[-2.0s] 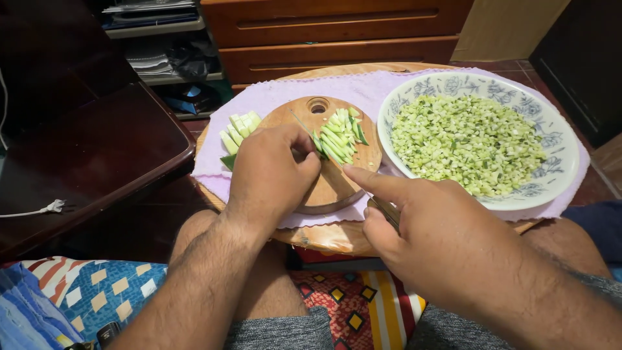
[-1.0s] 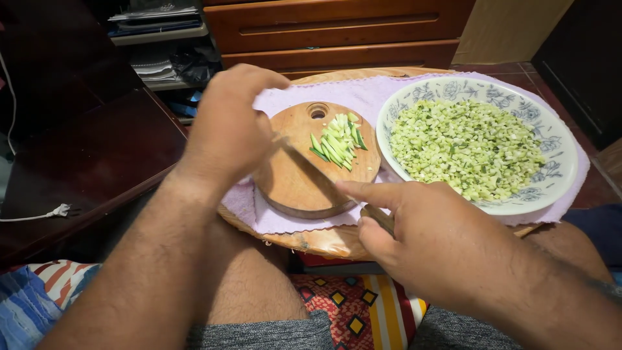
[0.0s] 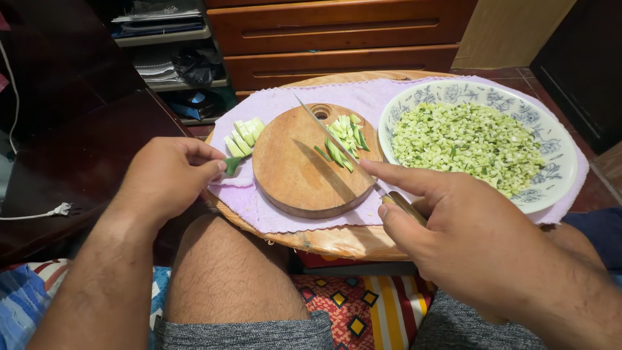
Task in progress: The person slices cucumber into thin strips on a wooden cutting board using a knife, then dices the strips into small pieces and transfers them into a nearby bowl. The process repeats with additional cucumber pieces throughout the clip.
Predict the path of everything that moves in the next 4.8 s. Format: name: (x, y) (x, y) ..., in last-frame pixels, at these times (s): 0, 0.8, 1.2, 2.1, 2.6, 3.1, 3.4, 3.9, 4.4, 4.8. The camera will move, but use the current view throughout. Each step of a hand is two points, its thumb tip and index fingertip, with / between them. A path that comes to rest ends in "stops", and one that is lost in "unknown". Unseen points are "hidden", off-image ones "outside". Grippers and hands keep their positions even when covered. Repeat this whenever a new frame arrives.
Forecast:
kitchen knife with wooden handle: (369, 179) (380, 185) (370, 192) (337, 195) (336, 208) (327, 198) (312, 171) (332, 205) (338, 193) (352, 203)
triangular cucumber piece: (231, 165) (293, 159) (307, 170) (309, 171) (309, 174) (307, 176) (308, 173) (305, 173) (300, 172) (293, 178)
left hand: (223, 168)/(223, 164) (288, 153)/(291, 155) (304, 169)/(302, 160) (306, 167)/(301, 165) (307, 168)/(299, 169) (301, 171)/(299, 169) (300, 166)/(299, 169) (293, 171)/(294, 166) (288, 174)/(286, 177) (285, 134)/(269, 117)
right hand: (381, 210)/(364, 173) (374, 216)/(378, 175) (367, 212)/(356, 203) (341, 236)/(335, 183) (347, 264)/(339, 198) (338, 261)/(330, 197) (325, 235)/(326, 174) (355, 261)/(341, 197) (358, 240)/(346, 186) (352, 230)/(332, 173)

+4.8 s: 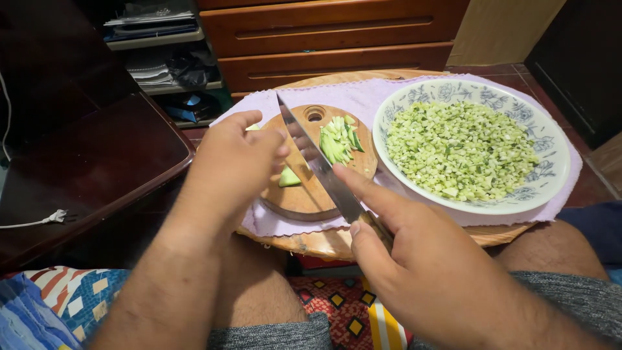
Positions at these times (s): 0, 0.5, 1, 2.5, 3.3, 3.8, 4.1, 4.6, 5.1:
kitchen knife with wooden handle: (348, 202) (373, 183) (377, 185) (341, 193) (339, 198) (327, 182) (334, 187) (331, 191) (322, 178)
left hand: (279, 133)/(264, 116) (300, 185)/(296, 157) (302, 185)/(298, 172) (315, 179)/(311, 177) (314, 179)/(311, 179) (312, 177)/(308, 180) (314, 174)/(310, 174) (308, 178)/(305, 177) (309, 175)/(304, 180)
right hand: (348, 229)/(328, 172) (379, 210)/(369, 154) (381, 212)/(371, 155) (365, 260)/(348, 191) (373, 287)/(366, 214) (360, 251)/(349, 195) (364, 239)/(346, 185) (356, 254)/(344, 195) (348, 243)/(340, 187)

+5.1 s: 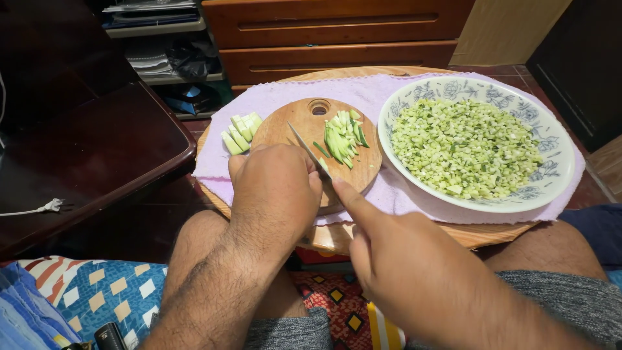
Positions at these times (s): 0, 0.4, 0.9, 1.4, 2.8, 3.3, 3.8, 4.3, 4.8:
kitchen knife with wooden handle: (328, 177) (334, 192) (344, 193) (343, 196) (365, 201) (356, 196) (356, 181) (356, 176) (383, 187)
left hand: (315, 174)/(310, 178) (311, 175)/(307, 176) (297, 144)/(281, 118) (314, 148)/(303, 149) (329, 192)/(329, 186) (330, 192)/(328, 189) (326, 174)/(325, 171) (307, 155)/(326, 135) (285, 140)/(295, 105)
right hand: (354, 243)/(346, 187) (350, 234)/(333, 181) (361, 230)/(344, 185) (347, 237)/(335, 189) (415, 274)/(386, 205) (387, 255)/(366, 194) (367, 208)/(349, 169) (382, 222)/(362, 180) (406, 231)/(390, 192)

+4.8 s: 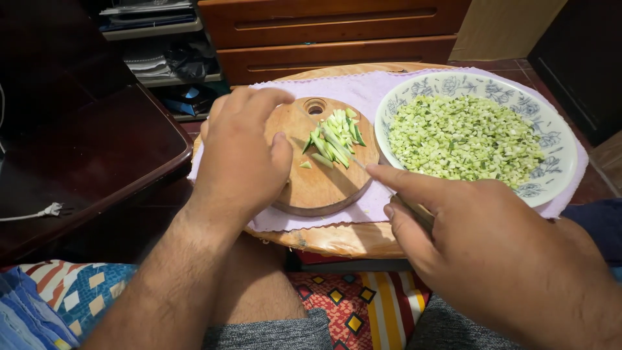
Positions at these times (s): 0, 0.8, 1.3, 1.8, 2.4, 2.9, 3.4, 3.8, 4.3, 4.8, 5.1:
kitchen knife with wooden handle: (379, 183) (374, 198) (363, 197) (377, 189) (387, 194) (386, 195) (366, 196) (368, 193) (344, 183) (359, 190) (373, 191)
left hand: (279, 137)/(289, 101) (278, 149)/(278, 142) (260, 157)/(257, 152) (268, 156)/(264, 141) (272, 156)/(266, 139) (300, 162)/(309, 156) (290, 183)/(302, 169) (291, 187)/(301, 171) (286, 187)/(300, 171) (288, 183)/(301, 163) (291, 174)/(307, 158)
right hand: (402, 226)/(386, 188) (383, 227)/(375, 193) (370, 225)/(359, 194) (388, 223)/(378, 185) (404, 223)/(387, 187) (399, 223)/(388, 191) (396, 235)/(379, 206) (399, 223)/(372, 195) (377, 216)/(350, 186) (377, 210)/(351, 182) (390, 217)/(368, 185)

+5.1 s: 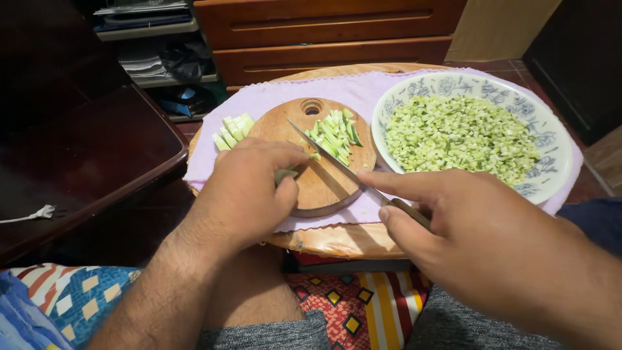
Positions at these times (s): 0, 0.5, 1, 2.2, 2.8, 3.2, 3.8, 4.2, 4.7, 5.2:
kitchen knife with wooden handle: (371, 192) (365, 197) (381, 191) (341, 201) (340, 198) (342, 202) (348, 207) (332, 186) (351, 197) (346, 202)
triangular cucumber piece: (286, 176) (294, 170) (289, 155) (300, 161) (301, 162) (302, 164) hidden hidden hidden (305, 172)
left hand: (288, 176)/(305, 159) (290, 183)/(285, 172) (285, 159)/(284, 152) (302, 174)/(295, 174) (303, 177)/(296, 176) (304, 179)/(295, 179) (303, 178)/(296, 181) (303, 176)/(298, 178) (305, 174)/(297, 175) (298, 175)/(297, 173)
right hand: (388, 219)/(366, 186) (399, 235)/(378, 206) (397, 218)/(376, 192) (364, 245)/(345, 207) (372, 253)/(349, 200) (374, 263)/(352, 205) (393, 255)/(358, 212) (358, 223)/(332, 187) (380, 230)/(352, 198) (369, 228)/(337, 190)

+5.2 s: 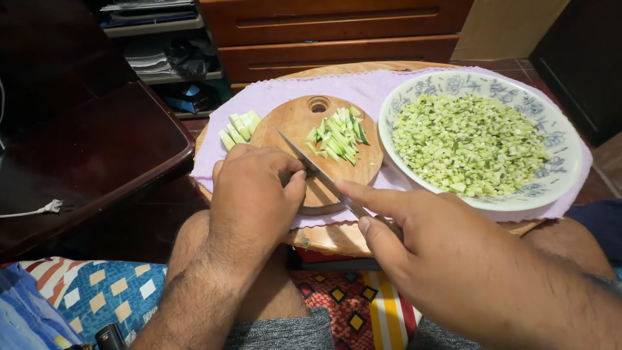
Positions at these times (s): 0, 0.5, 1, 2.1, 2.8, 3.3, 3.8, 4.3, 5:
kitchen knife with wooden handle: (350, 202) (345, 203) (337, 192) (330, 201) (366, 181) (373, 185) (403, 172) (406, 179) (371, 210)
left hand: (301, 174)/(300, 173) (299, 174)/(296, 173) (302, 175)/(298, 173) (295, 171)/(283, 165) (300, 153)/(294, 144) (259, 143)/(252, 135) (272, 144)/(269, 129) (315, 148)/(312, 139) (293, 180)/(291, 170)
right hand: (374, 229)/(341, 190) (372, 243)/(346, 204) (358, 223)/(333, 185) (354, 234)/(325, 194) (370, 187)/(349, 154) (378, 202)/(360, 164) (409, 179)/(397, 138) (413, 186)/(400, 147) (377, 235)/(366, 234)

